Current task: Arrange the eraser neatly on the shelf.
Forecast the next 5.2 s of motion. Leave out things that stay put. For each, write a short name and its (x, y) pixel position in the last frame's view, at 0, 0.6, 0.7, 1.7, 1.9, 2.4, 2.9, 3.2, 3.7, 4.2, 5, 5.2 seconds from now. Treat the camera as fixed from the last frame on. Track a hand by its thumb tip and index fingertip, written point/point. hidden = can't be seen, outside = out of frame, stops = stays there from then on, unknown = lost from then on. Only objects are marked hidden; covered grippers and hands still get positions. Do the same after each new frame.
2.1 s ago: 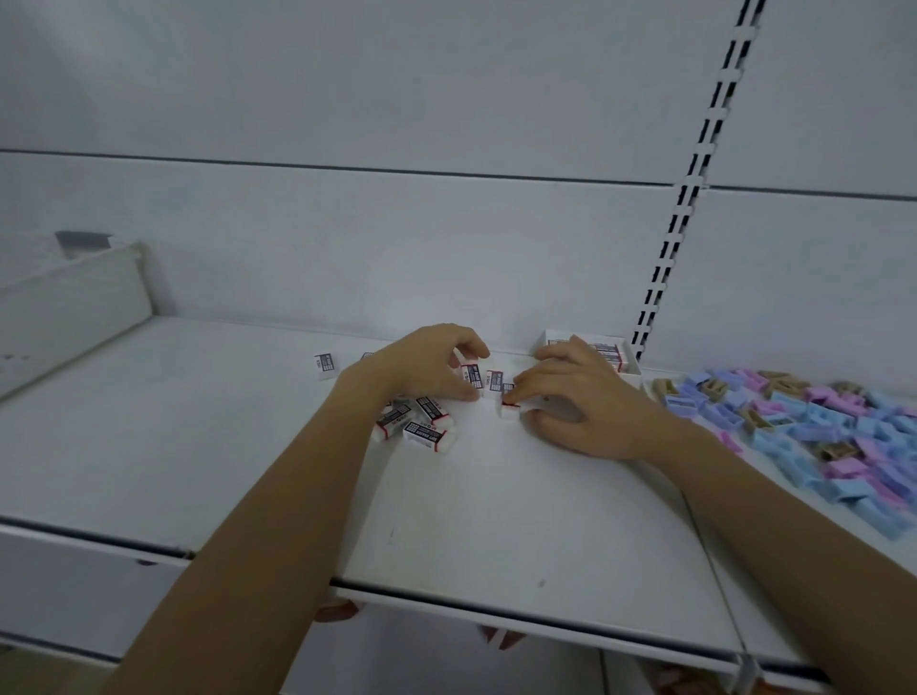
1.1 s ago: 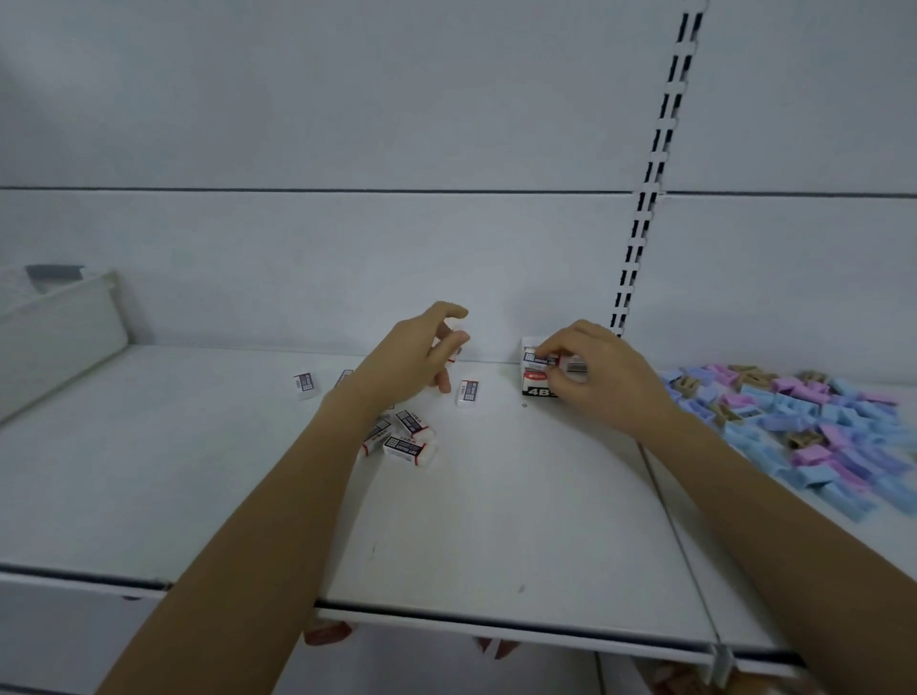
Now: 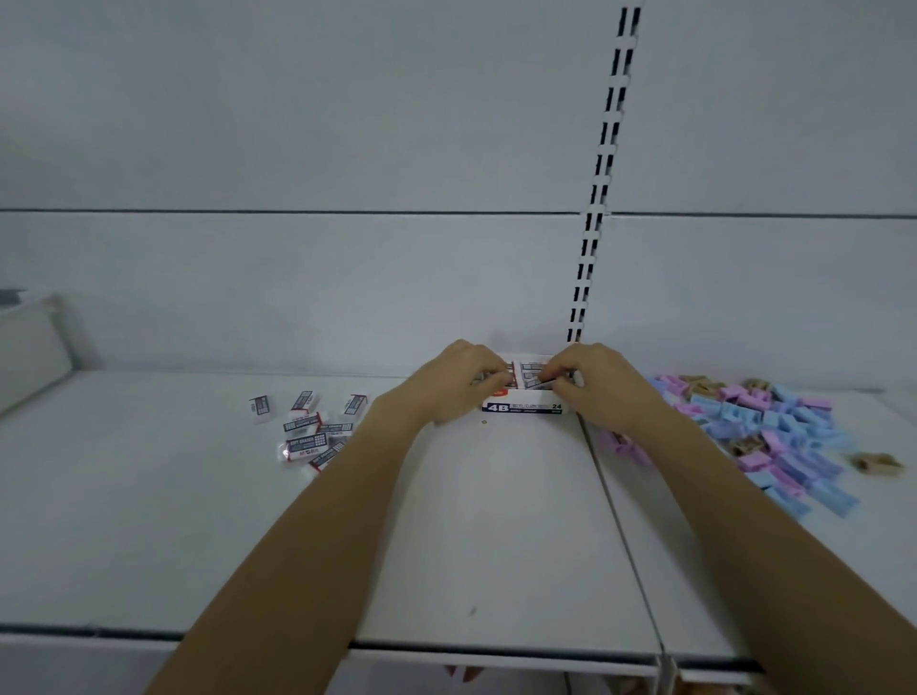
white sleeved eraser: (429, 411) (429, 411) (429, 411) (429, 411) (432, 417) (502, 372) (534, 375) (533, 376) (533, 379) hidden hidden hidden
white sleeved eraser: (354, 406) (354, 406) (359, 406) (412, 407) (411, 402) (424, 400) (499, 374) (504, 376) (505, 377) hidden hidden hidden
white sleeved eraser: (261, 407) (261, 407) (261, 407) (261, 407) (261, 407) (261, 407) (261, 407) (261, 407) (261, 407) (261, 407) (351, 401) (376, 399)
white sleeved eraser: (368, 472) (368, 472) (368, 472) (368, 472) (368, 472) (368, 472) (368, 472) (368, 472) (368, 472) (368, 472) (405, 449) (447, 443)
white sleeved eraser: (374, 447) (374, 447) (374, 447) (374, 447) (374, 447) (374, 447) (374, 447) (374, 447) (374, 447) (374, 447) (397, 425) (437, 428)
left hand: (507, 371)/(494, 394) (505, 379)/(494, 404) (467, 347)/(475, 349) (403, 411)/(424, 382) (396, 409)/(429, 385) (418, 401)/(438, 381) (487, 372)/(502, 370) (492, 381)/(511, 386) (507, 381)/(506, 392) (437, 352)/(447, 347) (350, 406)/(352, 399) (406, 414)/(406, 390)
right hand: (553, 373)/(538, 374) (545, 383)/(533, 389) (544, 377)/(534, 369) (481, 421)/(443, 403) (471, 429)/(437, 409) (498, 380)/(478, 356) (543, 373)/(530, 363) (546, 380)/(531, 375) (551, 385)/(535, 389) (503, 392)/(493, 385) (407, 470)/(393, 455) (434, 461)/(429, 446)

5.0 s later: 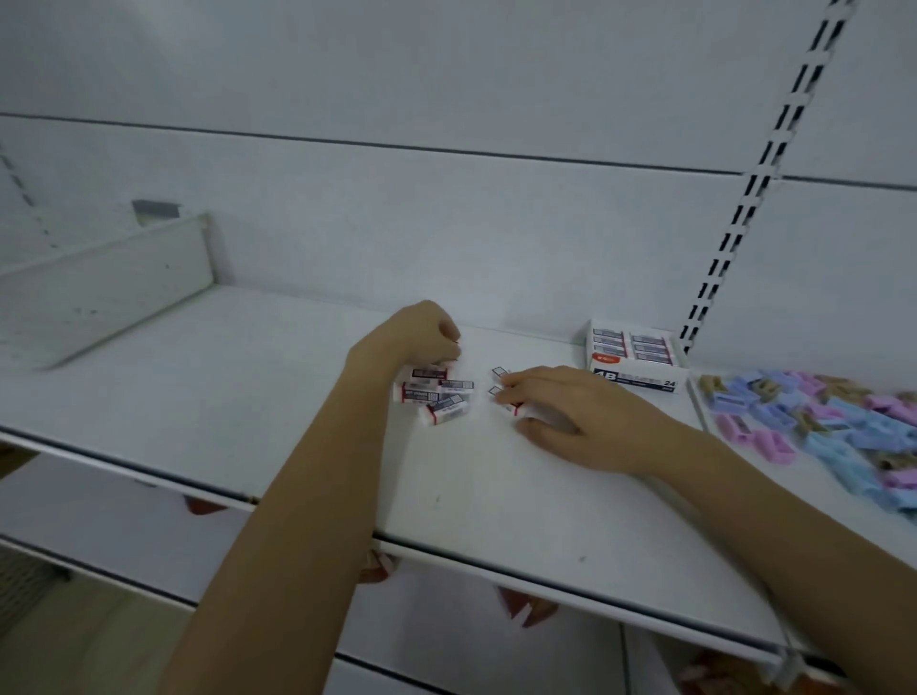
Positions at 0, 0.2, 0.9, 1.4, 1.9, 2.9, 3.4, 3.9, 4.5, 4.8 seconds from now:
white sleeved eraser: (463, 344) (489, 346) (488, 364) (564, 324) (616, 332) (610, 330) hidden hidden hidden hidden
white sleeved eraser: (507, 400) (548, 402) (572, 400) (631, 331) (648, 343) (647, 336) hidden hidden hidden hidden
white sleeved eraser: (411, 339) (411, 339) (411, 339) (411, 339) (411, 339) (411, 339) (511, 377) (524, 341) (620, 306) (611, 332)
white sleeved eraser: (502, 375) (539, 385) (539, 385) (539, 385) (539, 385) (539, 385) (542, 386) (593, 364) (655, 333) (650, 338)
left hand: (455, 351)/(458, 344) (511, 367)/(510, 344) (490, 375)/(506, 349) (550, 328)/(570, 312) (593, 317)/(611, 324) (541, 310)/(560, 292) (520, 397)/(532, 365) (564, 369)/(538, 349) (633, 313)/(629, 298) (626, 335)/(611, 329)
right hand: (517, 418)/(498, 403) (540, 415)/(534, 400) (575, 407)/(548, 378) (640, 337)/(630, 318) (667, 341)/(648, 332) (663, 343)/(645, 317) (559, 398)/(541, 389) (616, 371)/(592, 360) (682, 340)/(664, 331) (679, 344)/(657, 334)

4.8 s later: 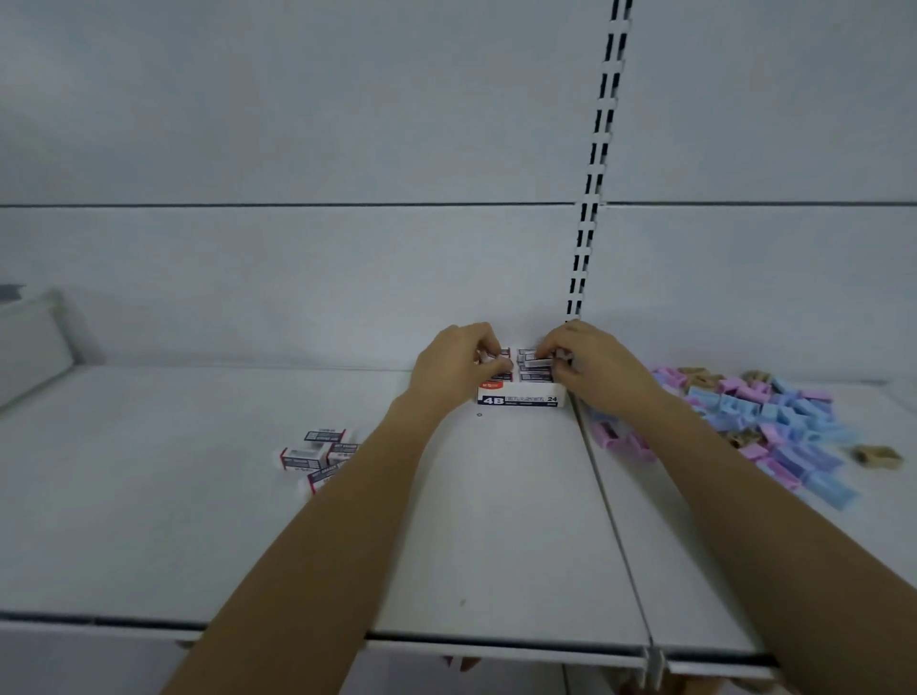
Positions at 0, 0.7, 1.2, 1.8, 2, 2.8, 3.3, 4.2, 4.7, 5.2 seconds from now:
white sleeved eraser: (302, 457) (302, 457) (302, 457) (307, 456) (291, 436) (434, 365) (493, 365) (496, 369) (496, 368) hidden
white sleeved eraser: (344, 450) (344, 450) (345, 452) (346, 454) (354, 459) (517, 359) (552, 349) (531, 369) (525, 367) hidden
left hand: (508, 358)/(495, 354) (496, 361)/(500, 368) (489, 372)/(481, 337) (288, 454)/(320, 414) (308, 457)/(326, 437) (444, 379)/(449, 356) (484, 348)/(470, 342) (493, 368)/(494, 365) (493, 383)/(498, 360) (370, 421)/(381, 402)
right hand: (557, 359)/(539, 352) (540, 371)/(529, 363) (528, 357)/(524, 348) (359, 457)/(335, 440) (361, 464)/(345, 445) (500, 370)/(485, 343) (543, 363)/(536, 341) (553, 371)/(540, 366) (532, 383)/(517, 377) (464, 416)/(441, 409)

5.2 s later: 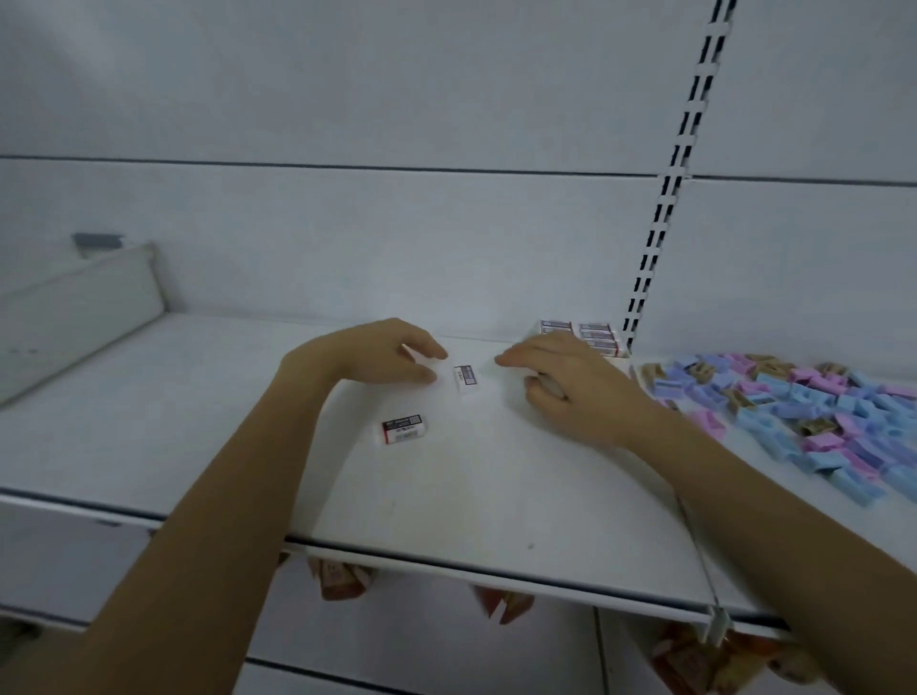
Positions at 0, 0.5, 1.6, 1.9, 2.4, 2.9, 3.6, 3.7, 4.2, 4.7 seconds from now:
white sleeved eraser: (403, 428) (412, 410) (562, 342) (556, 340) (559, 344) (563, 344) (562, 345) (562, 346) (562, 347) hidden
white sleeved eraser: (466, 377) (480, 388) (612, 341) (604, 341) (597, 347) (597, 348) (594, 347) (595, 347) (598, 350) hidden
left hand: (436, 380)/(445, 364) (444, 400)/(432, 394) (559, 347)/(554, 338) (558, 343)/(562, 344) (556, 344)/(563, 340) (555, 345)/(559, 343) (582, 373)/(579, 358) (579, 374)/(580, 356) (577, 361)/(567, 322) (608, 344)/(619, 335)
right hand: (530, 381)/(504, 374) (491, 401)/(472, 386) (613, 344)/(614, 326) (608, 341)/(608, 329) (613, 348)/(611, 342) (619, 350)/(604, 344) (607, 359)/(604, 345) (608, 358)/(604, 346) (598, 366)/(600, 332) (667, 341)/(652, 322)

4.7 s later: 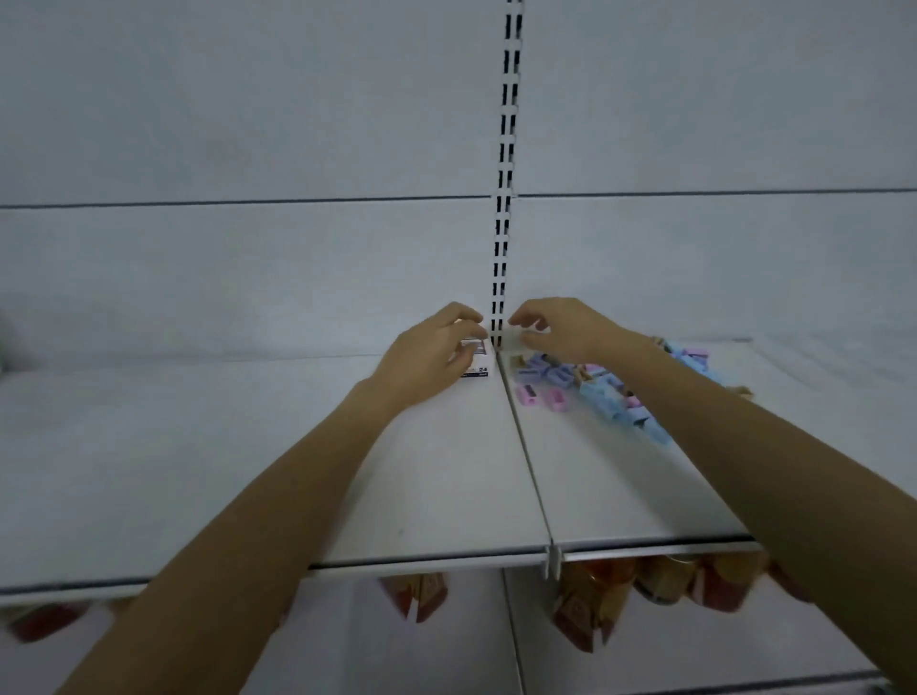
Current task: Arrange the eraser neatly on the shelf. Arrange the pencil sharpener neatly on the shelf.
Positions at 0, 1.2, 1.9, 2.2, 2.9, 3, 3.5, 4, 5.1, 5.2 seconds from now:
brown pencil sharpener: (519, 361) (551, 317) (813, 346) outside (839, 313) (824, 311) (809, 336) (800, 342) (779, 340) (778, 340)
lavender pencil sharpener: hidden (596, 321) (820, 370) outside (904, 327) (875, 324) (811, 343) (810, 345) (819, 340) (820, 339)
left hand: (470, 343)/(481, 335) (548, 328)/(559, 311) (750, 353)/(778, 337) (849, 365)/(883, 346) (809, 320)/(804, 318) (801, 324)/(788, 322) (784, 341)/(770, 338) (781, 332)/(762, 331) (554, 331)/(551, 335) (532, 351)/(531, 350)
right hand: (521, 335)/(510, 320) (589, 320)/(583, 312) (823, 382)/(804, 353) outside (907, 325)/(892, 317) (880, 325)/(864, 317) (817, 344)/(810, 342) (829, 333)/(807, 336) (619, 341)/(599, 341) (592, 346)/(572, 346)

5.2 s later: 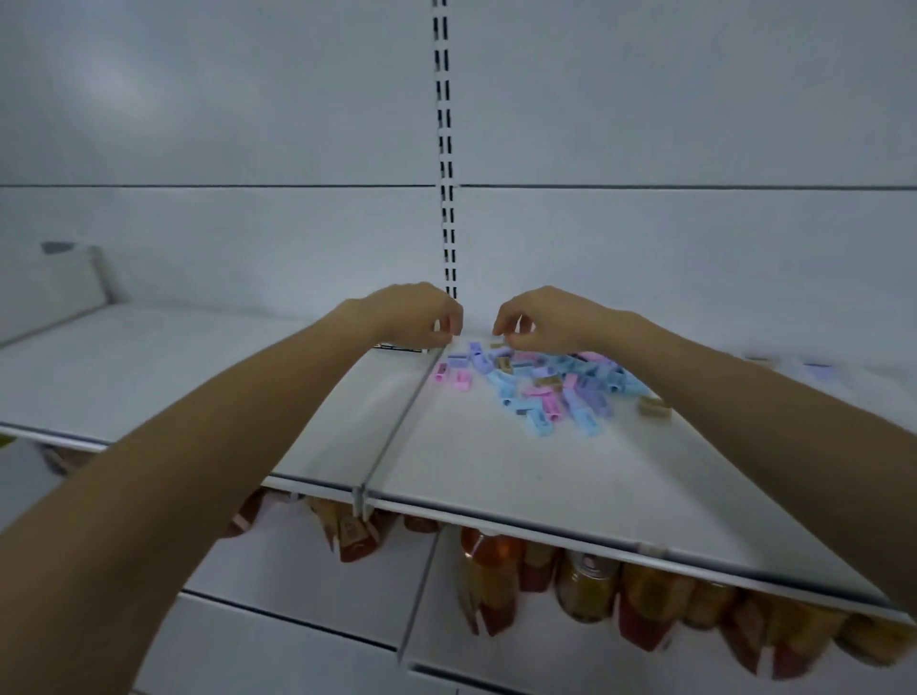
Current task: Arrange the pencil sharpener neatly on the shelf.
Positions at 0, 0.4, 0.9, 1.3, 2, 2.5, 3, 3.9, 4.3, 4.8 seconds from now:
pink pencil sharpener: (441, 374) (442, 366) (408, 326) (427, 323) (649, 356) (877, 382) outside (885, 372) (891, 382) (892, 380)
lavender pencil sharpener: (458, 361) (461, 349) (456, 338) (472, 338) (737, 423) outside outside outside outside outside
left hand: (448, 332)/(456, 332) (448, 378)/(445, 364) (404, 338)/(423, 327) (421, 334)/(451, 310) (667, 382)/(669, 369) (873, 399)/(893, 379) outside/(913, 360) (895, 367)/(873, 356) (889, 373)/(874, 365) (883, 365)/(875, 369)
right hand: (509, 335)/(496, 334) (454, 360)/(453, 347) (455, 344)/(443, 334) (465, 353)/(461, 336) (722, 434)/(716, 400) outside outside outside outside outside

